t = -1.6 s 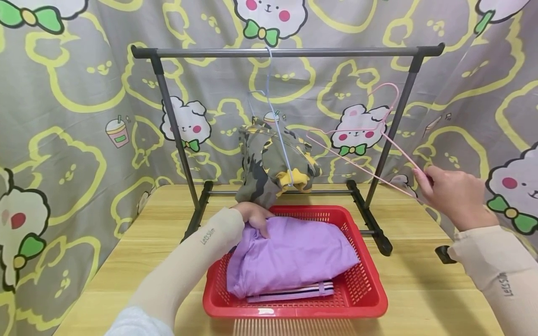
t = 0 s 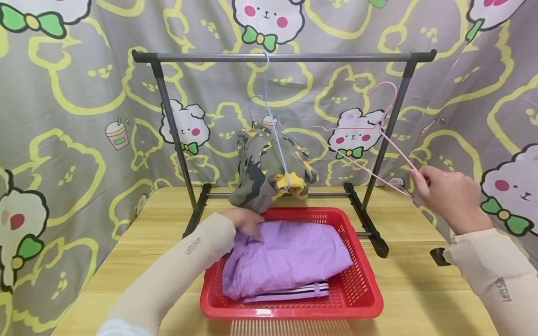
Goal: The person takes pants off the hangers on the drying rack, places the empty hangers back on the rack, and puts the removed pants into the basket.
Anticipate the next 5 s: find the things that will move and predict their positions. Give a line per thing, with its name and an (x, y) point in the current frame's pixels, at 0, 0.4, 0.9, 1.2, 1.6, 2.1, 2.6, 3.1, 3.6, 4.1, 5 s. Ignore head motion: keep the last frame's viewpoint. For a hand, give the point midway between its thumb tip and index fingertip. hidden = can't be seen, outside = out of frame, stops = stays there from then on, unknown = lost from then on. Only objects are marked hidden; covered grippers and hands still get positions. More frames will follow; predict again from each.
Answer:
pink hanger: (380, 145) (381, 138) (379, 132) (379, 128) (381, 122) (378, 116) (375, 111) (368, 118) (368, 120) (367, 121) (366, 124)
left hand: (263, 235) (255, 232) (231, 181) (186, 146) (172, 140) (179, 144) (179, 145) unknown
right hand: (421, 183) (422, 177) (421, 171) (421, 166) (424, 158) (421, 152) (415, 145) (407, 148) (402, 150) (406, 148) (411, 145)

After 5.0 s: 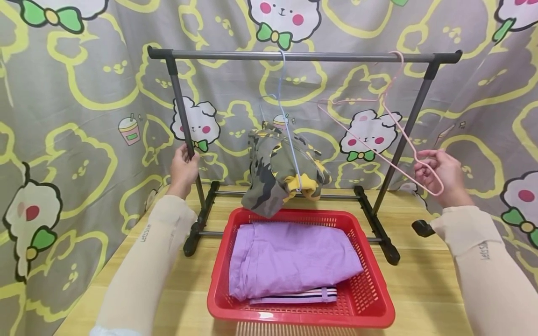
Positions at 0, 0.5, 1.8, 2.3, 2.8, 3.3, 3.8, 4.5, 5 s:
blue hanger: (286, 129) (286, 129) (286, 129) (286, 129) (286, 129) (284, 128) (276, 127) (277, 120) (277, 119)
left hand: (189, 147) (189, 147) (212, 141) (279, 148) (298, 151) (293, 150) (276, 152) (248, 149) (247, 146)
right hand: (430, 150) (409, 144) (395, 153) stops

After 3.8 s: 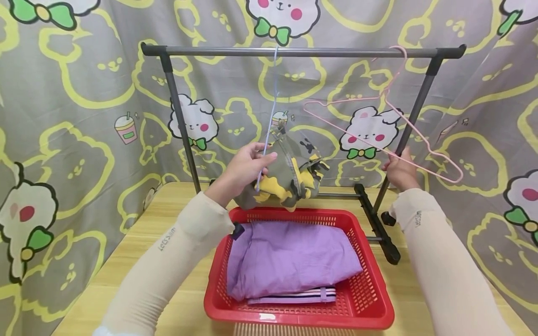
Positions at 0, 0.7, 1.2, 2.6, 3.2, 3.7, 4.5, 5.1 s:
blue hanger: (274, 125) (275, 118) (276, 117) (271, 119) (271, 118) (269, 118) (268, 114) (265, 112)
camouflage pants: (284, 175) (280, 174) (278, 171) (267, 174) (264, 173) (263, 173) (261, 172) (258, 171)
left hand: (274, 151) (246, 148) (244, 145) (232, 137) (230, 135) (227, 134) (225, 131) (221, 130)

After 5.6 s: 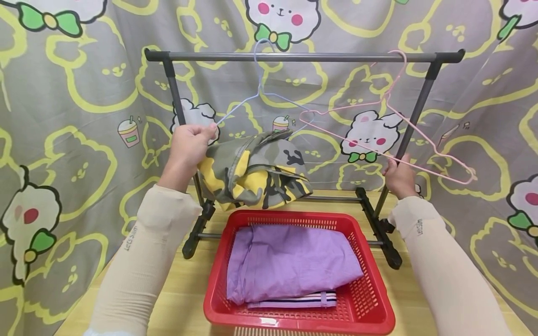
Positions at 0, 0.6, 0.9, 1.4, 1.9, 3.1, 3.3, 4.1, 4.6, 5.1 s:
blue hanger: (261, 114) (257, 113) (254, 111) (250, 112) (246, 111) (240, 114) (240, 117) (243, 121) stops
camouflage pants: (253, 173) (249, 172) (247, 171) (243, 171) (240, 171) (233, 176) (232, 179) (233, 181) stops
left hand: (215, 133) (211, 130) (209, 127) (205, 128) (199, 129) (189, 134) (188, 136) (190, 139) stops
right hand: (397, 157) (397, 158) (397, 158) (396, 158) (396, 158) (396, 159) (397, 159) (395, 165) (390, 169) (370, 170)

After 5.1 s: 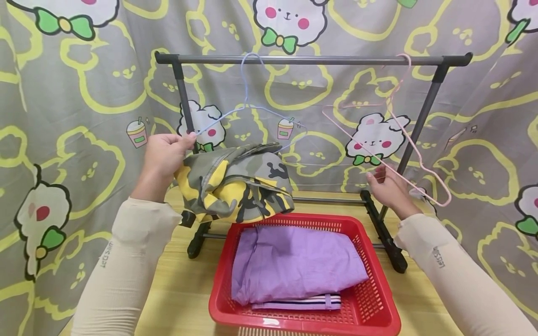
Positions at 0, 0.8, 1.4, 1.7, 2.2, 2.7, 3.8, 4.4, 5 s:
blue hanger: (246, 126) (257, 126) (265, 124) (272, 125) (284, 125) (295, 128) (300, 132) stops
camouflage pants: (235, 184) (245, 184) (253, 184) (258, 185) (268, 185) (276, 188) (275, 194) (275, 191) (277, 190)
left hand: (195, 142) (204, 141) (210, 139) (216, 139) (225, 141) (234, 142) (239, 143) stops
right hand: (375, 172) (360, 169) (342, 169) (335, 166) (322, 160) (317, 159) (303, 167) (303, 172) (307, 162)

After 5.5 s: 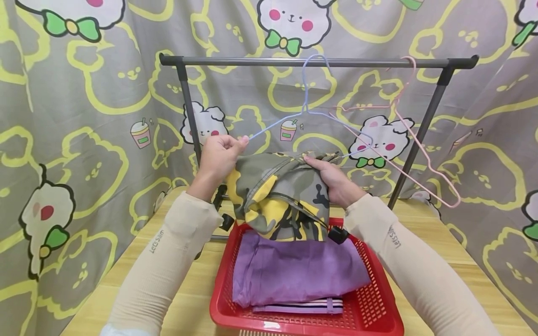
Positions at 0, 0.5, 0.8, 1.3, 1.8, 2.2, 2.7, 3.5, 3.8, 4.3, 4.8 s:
blue hanger: (306, 133) (301, 128) (300, 130) (304, 131) (303, 131) (299, 131) (299, 128) (297, 130) (294, 131) (294, 131) (300, 133)
left hand: (244, 146) (245, 145) (245, 148) (248, 152) (245, 154) (243, 157) (241, 150) (242, 154) (244, 156) (242, 159) (243, 161)

